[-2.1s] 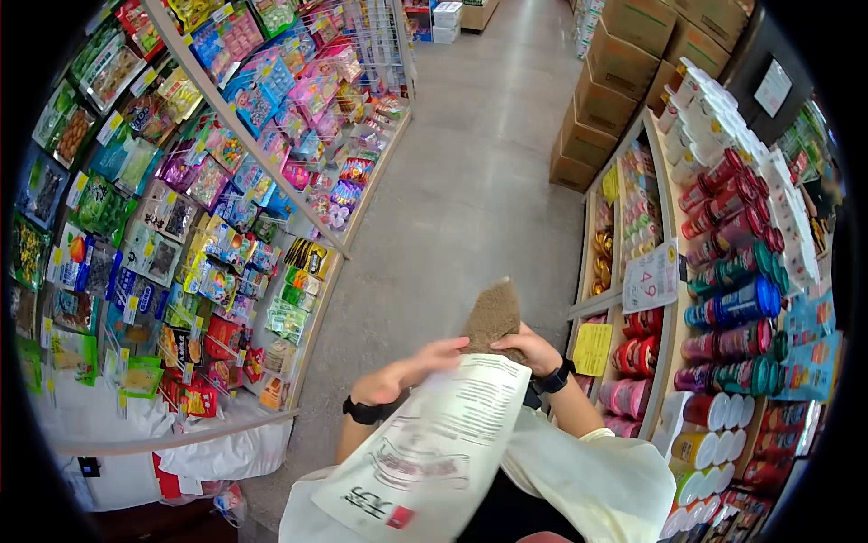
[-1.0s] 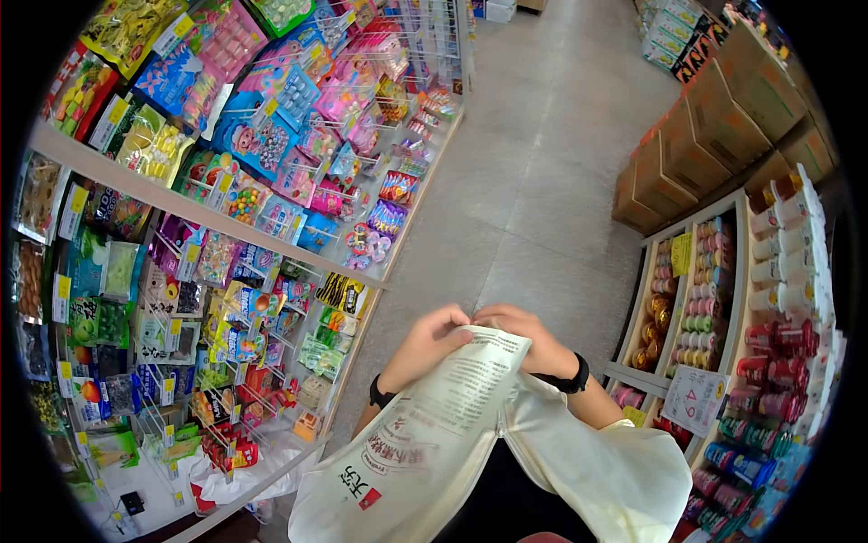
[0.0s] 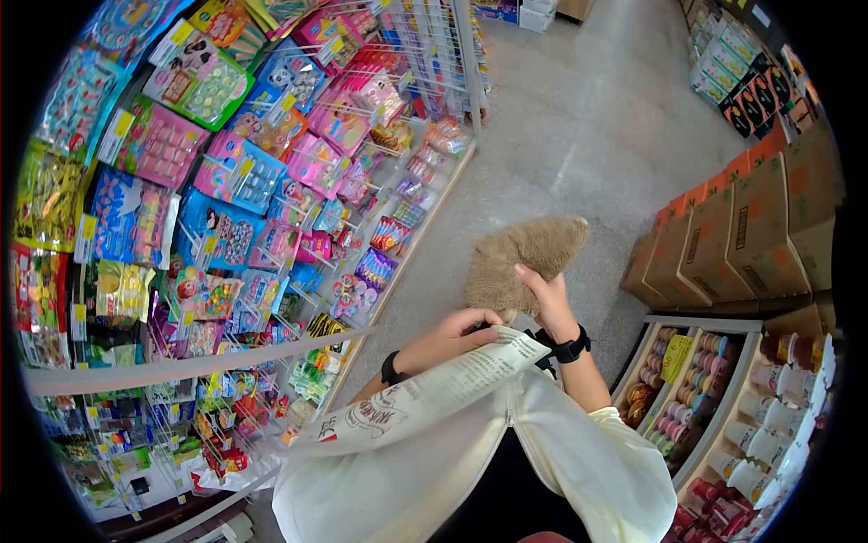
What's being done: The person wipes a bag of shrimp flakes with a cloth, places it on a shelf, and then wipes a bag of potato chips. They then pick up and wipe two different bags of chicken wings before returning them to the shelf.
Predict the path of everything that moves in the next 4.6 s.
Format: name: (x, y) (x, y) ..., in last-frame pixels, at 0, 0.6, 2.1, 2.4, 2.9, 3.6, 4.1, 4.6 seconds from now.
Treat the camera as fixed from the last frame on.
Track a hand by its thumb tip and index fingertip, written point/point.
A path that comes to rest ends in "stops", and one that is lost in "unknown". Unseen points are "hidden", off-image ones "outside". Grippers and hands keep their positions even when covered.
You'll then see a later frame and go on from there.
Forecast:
white bag of roasted chicken wings: (418, 394) (503, 232) (603, 26) (613, 15) (594, 15) (587, 99) (542, 83) (378, 121)
brown cloth: (522, 258) (597, 165) (611, 12) (631, 6) outside (493, 76) (475, 172) (318, 186)
left hand: (496, 331)/(501, 330) (585, 203)/(579, 213) (606, 7)/(604, 8) (618, 0)/(616, 3) outside (506, 74)/(506, 83) (500, 91)/(473, 86) (345, 139)/(332, 124)
right hand: (518, 266)/(519, 243) (631, 158)/(603, 152) (620, 18)/(607, 9) (644, 12)/(625, 2) outside (510, 78)/(496, 95) (473, 155)/(489, 184) (311, 171)/(325, 194)

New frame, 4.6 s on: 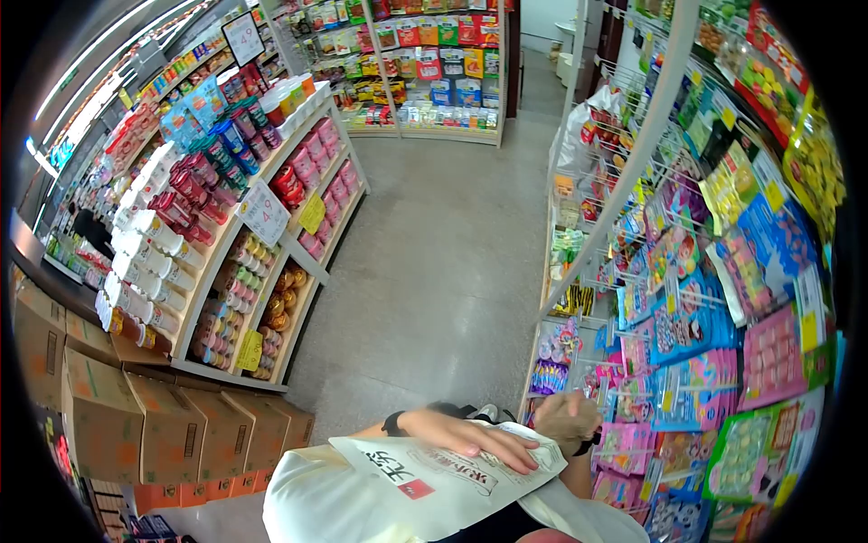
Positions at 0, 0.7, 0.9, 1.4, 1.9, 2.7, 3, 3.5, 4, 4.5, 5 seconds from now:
white bag of roasted chicken wings: (454, 475) (447, 216) (415, 151) (376, 143) (383, 75) (403, 42) (379, 40) (355, 42) (342, 33) (321, 34) (304, 24)
brown cloth: (556, 418) (490, 237) (463, 205) hidden hidden hidden (417, 58) (385, 42) (361, 33) (336, 36) (311, 25)
left hand: (478, 451)/(521, 472) (463, 233)/(498, 255) (419, 172)/(452, 189) (387, 176)/(386, 169) (390, 98)/(389, 105) (397, 58)/(400, 62) (375, 52)/(380, 55) (356, 52)/(358, 55) (347, 42)/(346, 45) (320, 44)/(319, 45) (300, 33)/(300, 34)
right hand: (571, 430)/(546, 412) (505, 247)/(485, 231) (467, 214)/(445, 210) (408, 167)/(402, 176) (400, 114)/(396, 122) (410, 79)/(409, 84) (410, 56)/(408, 58) (390, 39)/(379, 44) (364, 28)/(355, 37) (338, 31)/(333, 37) (312, 24)/(310, 23)

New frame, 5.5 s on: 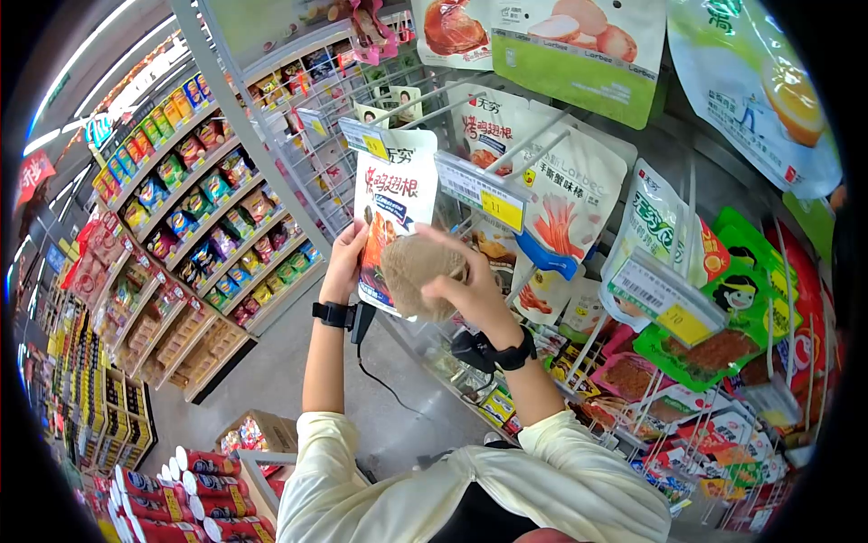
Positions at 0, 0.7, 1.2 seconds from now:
white bag of roasted chicken wings: (393, 217) (427, 175) (427, 175)
brown cloth: (420, 276) (479, 244) (470, 268)
left hand: (364, 222)/(372, 221) (395, 241)/(376, 229) (422, 482)/(424, 488)
right hand: (431, 283)/(422, 227) (473, 264)/(501, 208) (473, 295)/(495, 217)

